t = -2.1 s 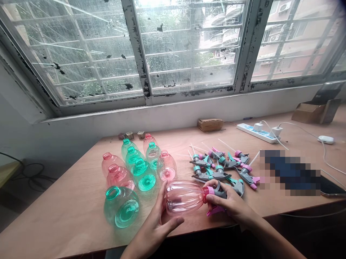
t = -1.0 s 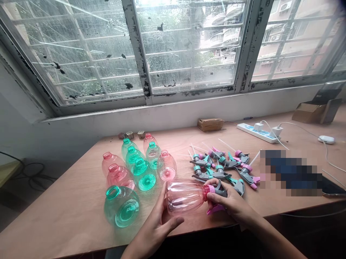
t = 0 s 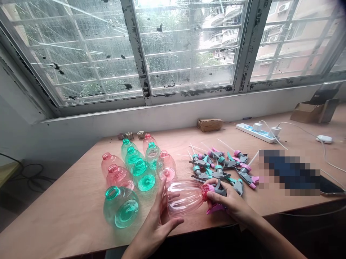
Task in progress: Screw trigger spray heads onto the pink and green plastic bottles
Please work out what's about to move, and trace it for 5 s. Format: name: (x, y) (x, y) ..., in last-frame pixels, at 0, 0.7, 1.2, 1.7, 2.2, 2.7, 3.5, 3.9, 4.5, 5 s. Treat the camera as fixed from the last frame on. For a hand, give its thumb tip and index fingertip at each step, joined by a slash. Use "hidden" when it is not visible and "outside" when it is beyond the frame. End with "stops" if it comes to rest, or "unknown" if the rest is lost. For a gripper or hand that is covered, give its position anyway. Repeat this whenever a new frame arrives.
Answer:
pink plastic bottle: (185, 197) (183, 197) (184, 197) (185, 196) (184, 195) (184, 194) (184, 193) (184, 190) (184, 197) (184, 197)
left hand: (180, 217)/(165, 179) (182, 217)/(165, 178) (179, 213)/(165, 178) (179, 212)/(167, 178) (175, 209)/(165, 179) (177, 209)/(167, 178) (171, 199)/(171, 179) (172, 200)/(168, 177) (179, 210)/(169, 179) (177, 209)/(168, 179)
right hand: (206, 193)/(205, 188) (206, 195)/(206, 192) (206, 197)/(207, 195) (206, 194)/(208, 196) (206, 195)/(207, 195) (205, 195)/(206, 194) (206, 195)/(207, 194) (206, 194)/(205, 193) (205, 196)/(207, 193) (206, 196)/(207, 195)

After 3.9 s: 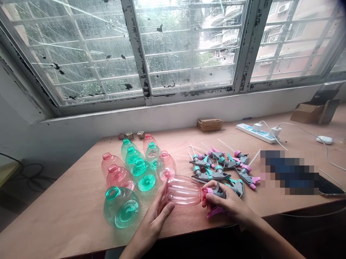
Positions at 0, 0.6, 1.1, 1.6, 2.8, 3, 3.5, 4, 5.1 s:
pink plastic bottle: (184, 191) (184, 197) stops
left hand: (172, 201)/(168, 177) (179, 211)/(169, 180) (177, 210)/(168, 179) (182, 216)/(167, 179) (180, 214)/(165, 179) stops

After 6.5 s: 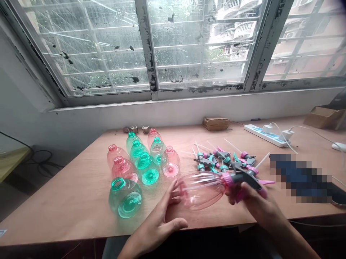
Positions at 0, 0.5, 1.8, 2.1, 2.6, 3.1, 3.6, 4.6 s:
pink plastic bottle: (201, 191) (237, 130) (216, 136) stops
pink and grey spray head: (243, 181) (256, 116) (223, 120) stops
green plastic bottle: (125, 197) (125, 197) (125, 197) (125, 197) (169, 202) (175, 189) (191, 197) (192, 186)
teal and grey spray head: (240, 188) (240, 188) (240, 188) (240, 188) (238, 188) (248, 191) (232, 210) (228, 195)
left hand: (186, 220)/(178, 180) (186, 219)/(182, 183) (184, 217)/(182, 186) unknown
right hand: (244, 184)/(232, 186) (249, 117)/(245, 119) (226, 185)/(227, 166) (225, 189)/(226, 170) (226, 188)/(229, 183) (240, 197)/(237, 185) (222, 214)/(220, 200) (217, 199)/(212, 191)

